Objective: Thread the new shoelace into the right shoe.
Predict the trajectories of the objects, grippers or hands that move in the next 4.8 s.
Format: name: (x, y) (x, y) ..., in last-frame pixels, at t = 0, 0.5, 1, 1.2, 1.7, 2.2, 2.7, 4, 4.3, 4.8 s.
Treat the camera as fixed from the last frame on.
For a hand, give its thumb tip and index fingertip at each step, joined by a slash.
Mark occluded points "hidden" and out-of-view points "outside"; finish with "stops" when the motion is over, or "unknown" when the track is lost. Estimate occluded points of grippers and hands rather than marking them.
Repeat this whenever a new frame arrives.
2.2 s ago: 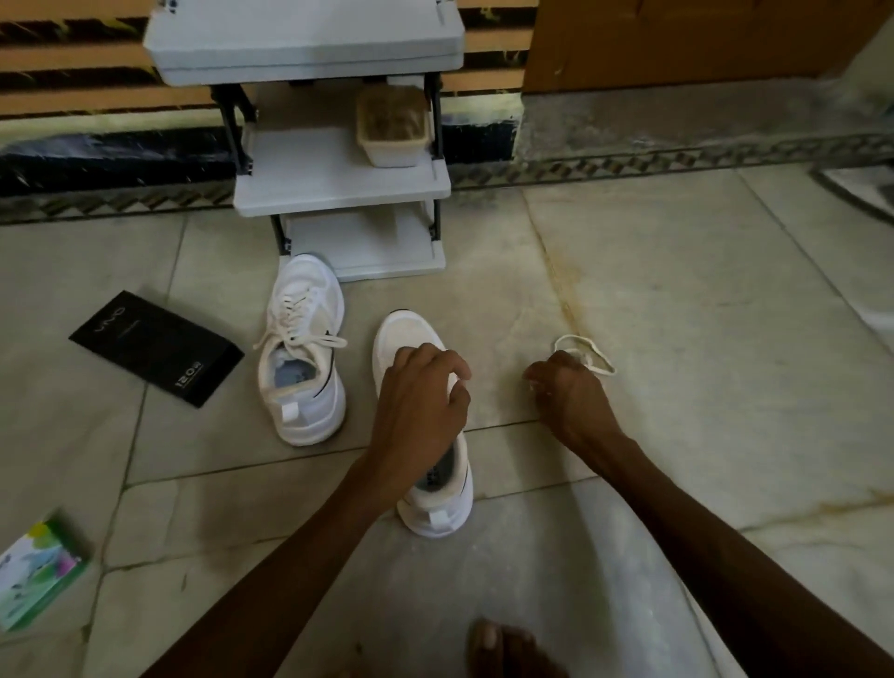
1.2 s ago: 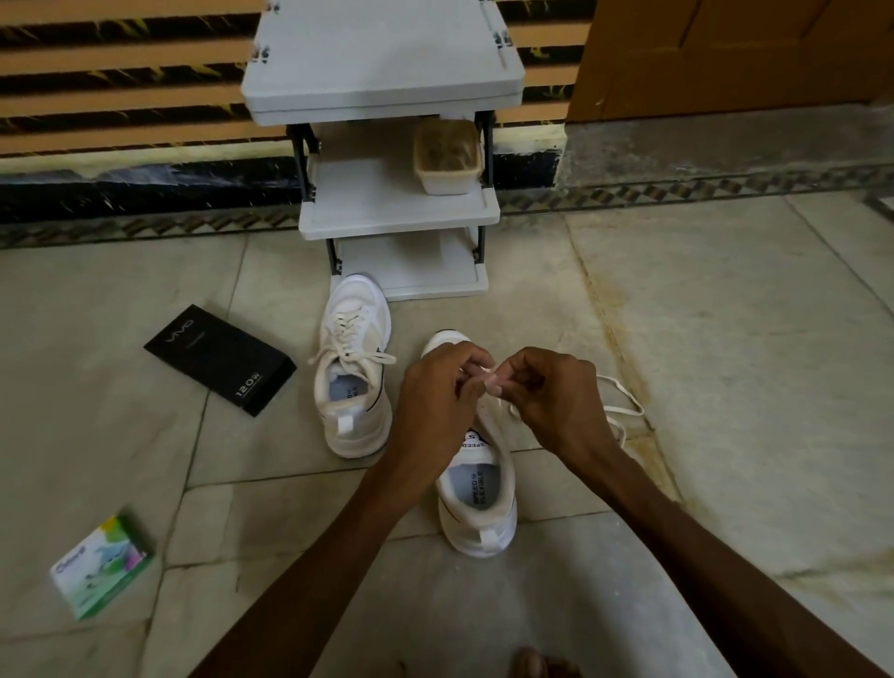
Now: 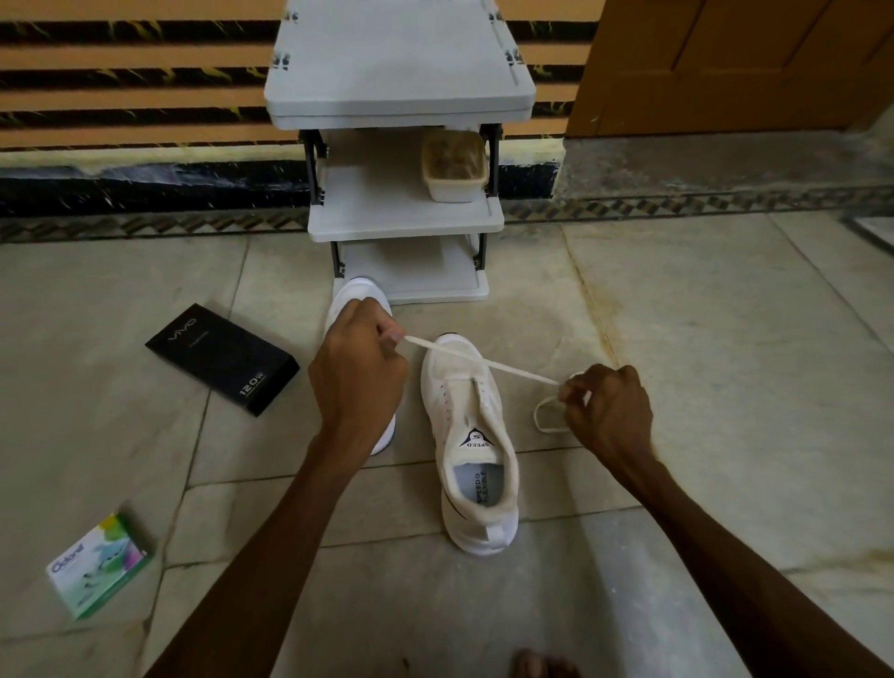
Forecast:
white shoelace: (538, 380) (503, 387) (494, 387) (519, 393) (550, 342) (517, 384) (507, 355) (509, 373) (514, 365) (528, 370)
left hand: (381, 337)/(391, 340) (484, 368)/(483, 374) (465, 381)/(476, 383) (441, 385)/(461, 386) (439, 348)/(449, 355) (509, 339)/(506, 351) (477, 344)/(489, 355) (505, 335)/(505, 345) (509, 329)/(511, 336) (516, 333)/(522, 342)
right hand: (572, 398)/(568, 404) (511, 368)/(500, 374) (511, 378)/(507, 388) (544, 376)/(537, 385) (585, 337)/(574, 347) (515, 337)/(509, 354) (541, 336)/(538, 352) (516, 328)/(506, 344) (542, 339)/(532, 356) (584, 350)/(574, 367)

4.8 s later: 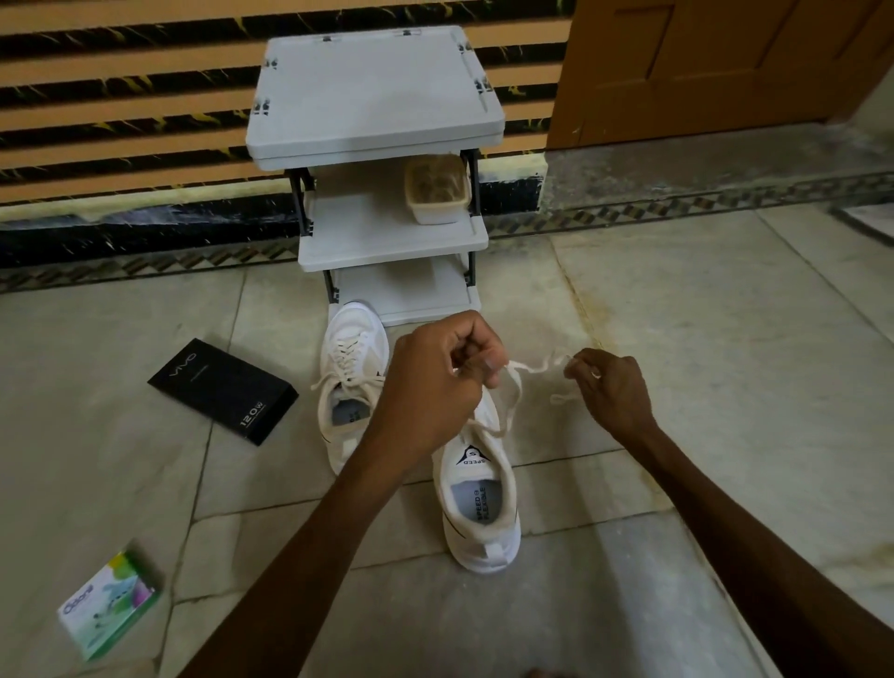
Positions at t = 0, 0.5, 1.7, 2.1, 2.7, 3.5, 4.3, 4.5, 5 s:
white shoelace: (517, 384) (507, 366) (491, 388) (489, 369) (463, 340) (463, 327) (436, 317) (434, 318) (471, 376)
left hand: (497, 352)/(502, 361) (486, 333)/(487, 345) (486, 332)/(493, 345) (467, 326)/(477, 337) (429, 292)/(442, 293) (430, 276)/(442, 283) (387, 257)/(401, 262) (375, 248)/(389, 253) (468, 339)/(466, 345)
right hand: (574, 360)/(566, 377) (520, 336)/(510, 358) (491, 362)/(478, 366) (519, 368)/(515, 387) (567, 387)/(563, 404) (592, 401)/(597, 413) (555, 393)/(563, 402) (557, 407)/(563, 416) (514, 372)/(503, 366)

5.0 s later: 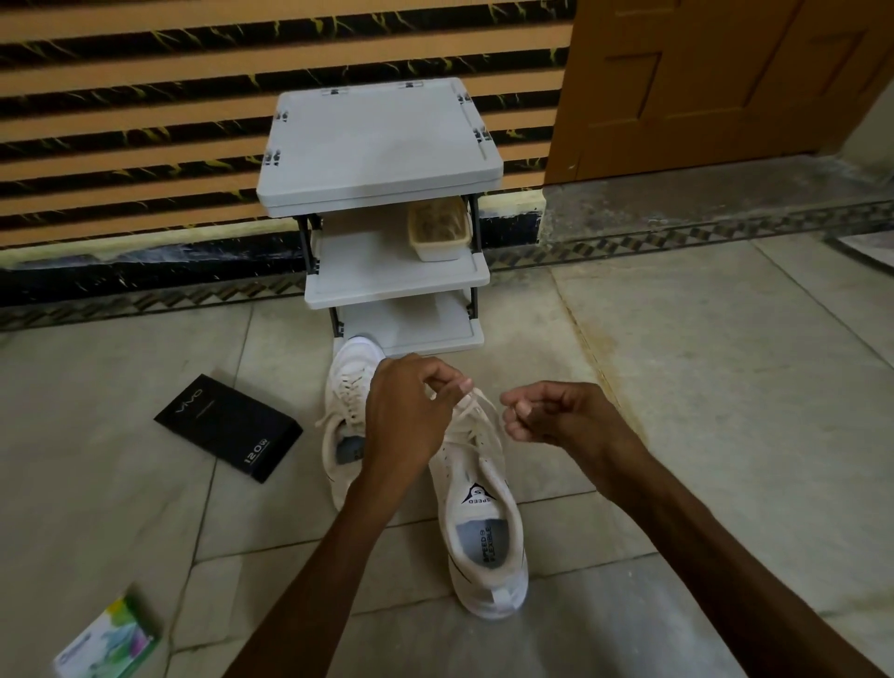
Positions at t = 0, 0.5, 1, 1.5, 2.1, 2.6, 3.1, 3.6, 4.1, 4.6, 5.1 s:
white shoelace: (475, 415) (478, 411) (476, 414) (469, 414) (466, 422) (461, 427) (482, 363) (507, 293) (520, 366) (511, 347) (472, 341)
left hand: (472, 378)/(469, 384) (474, 382)/(477, 378) (470, 381)/(470, 382) (472, 378)/(470, 379) (472, 379)/(471, 381) (464, 365)/(461, 370) (424, 281)/(431, 281) (357, 262)/(363, 262) (527, 343)/(530, 352) (482, 345)/(487, 350) (407, 348)/(402, 345)
right hand: (518, 410)/(507, 404) (487, 387)/(486, 382) (485, 391)/(481, 382) (473, 396)/(476, 380) (469, 391)/(482, 378) (468, 369)/(450, 415) (481, 305)/(485, 358) (584, 285)/(584, 347) (526, 333)/(538, 375) (521, 335)/(525, 378) (531, 313)/(535, 365)

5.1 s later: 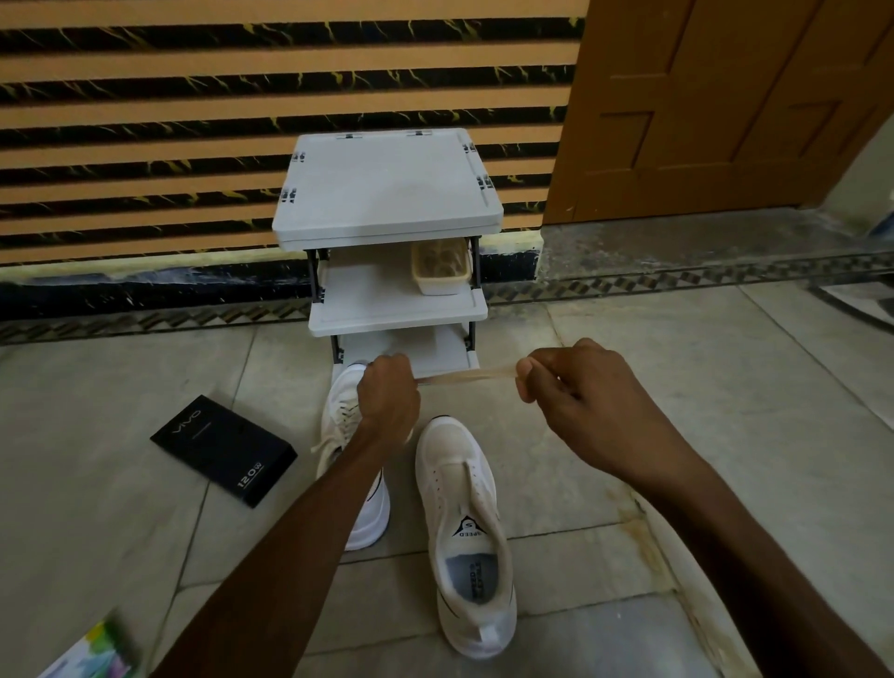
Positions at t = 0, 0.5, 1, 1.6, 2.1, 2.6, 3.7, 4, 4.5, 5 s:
white shoelace: (468, 375) (453, 379) (414, 415) (554, 399) (557, 510) (524, 496) (550, 483) (554, 487) (558, 498) (445, 475)
left hand: (405, 378)/(401, 375) (382, 387)/(384, 381) (406, 384)/(416, 386) (539, 356)/(539, 357) (502, 378)/(504, 377) (462, 405)/(460, 412) (437, 485)/(441, 476) (429, 482)/(440, 484) (432, 471)/(441, 477) (363, 335)/(369, 332)
right hand: (525, 353)/(527, 402) (505, 349)/(520, 409) (518, 355)/(543, 417) (556, 400)/(566, 411) (500, 397)/(504, 396) (471, 420)/(471, 424) (451, 472)/(449, 473) (452, 476)/(447, 480) (450, 476)/(468, 500) (449, 499)/(461, 511)

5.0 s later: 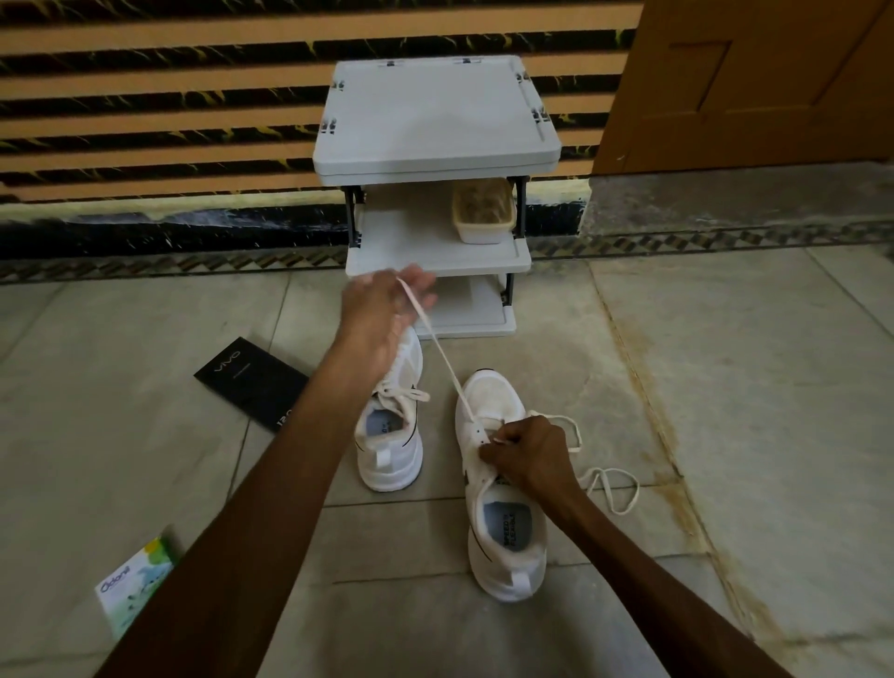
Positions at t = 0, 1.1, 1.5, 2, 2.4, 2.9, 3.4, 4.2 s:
white shoelace: (482, 426) (577, 451) (449, 320) (550, 422) (548, 422) (486, 421) (536, 433) (442, 428)
left hand: (403, 279)/(410, 277) (467, 420)/(465, 406) (422, 238)/(402, 209) (474, 414)/(472, 407) (466, 422)/(478, 417) (449, 403)/(459, 392) (536, 391)/(555, 397) (447, 284)/(455, 289)
right hand: (484, 450)/(495, 462) (483, 447)/(502, 466) (485, 449)/(500, 466) (485, 447)/(495, 465) (484, 449)/(498, 469) (517, 422)/(510, 440) (547, 390)/(547, 382) (497, 464)/(517, 428)

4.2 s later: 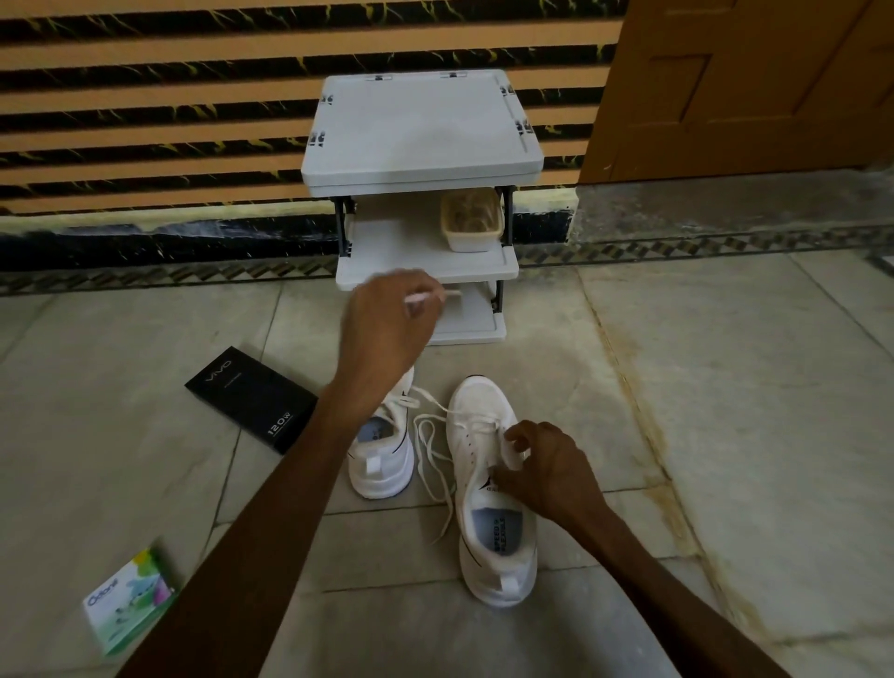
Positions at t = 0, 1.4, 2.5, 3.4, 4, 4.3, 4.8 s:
white shoelace: (430, 433) (430, 423) (431, 421) (503, 420) (511, 406) (488, 426) (518, 447)
left hand: (434, 292)/(442, 296) (490, 425)/(493, 433) (505, 439)/(501, 435) (493, 432)/(480, 392) (483, 428)/(483, 402) (487, 433)/(484, 408) (484, 436)/(482, 404)
right hand: (487, 469)/(506, 433) (526, 458)/(501, 438) (514, 434)/(508, 431) (521, 429)/(513, 440) (537, 330)/(525, 350) (494, 417)/(520, 428) (509, 412)/(510, 440)

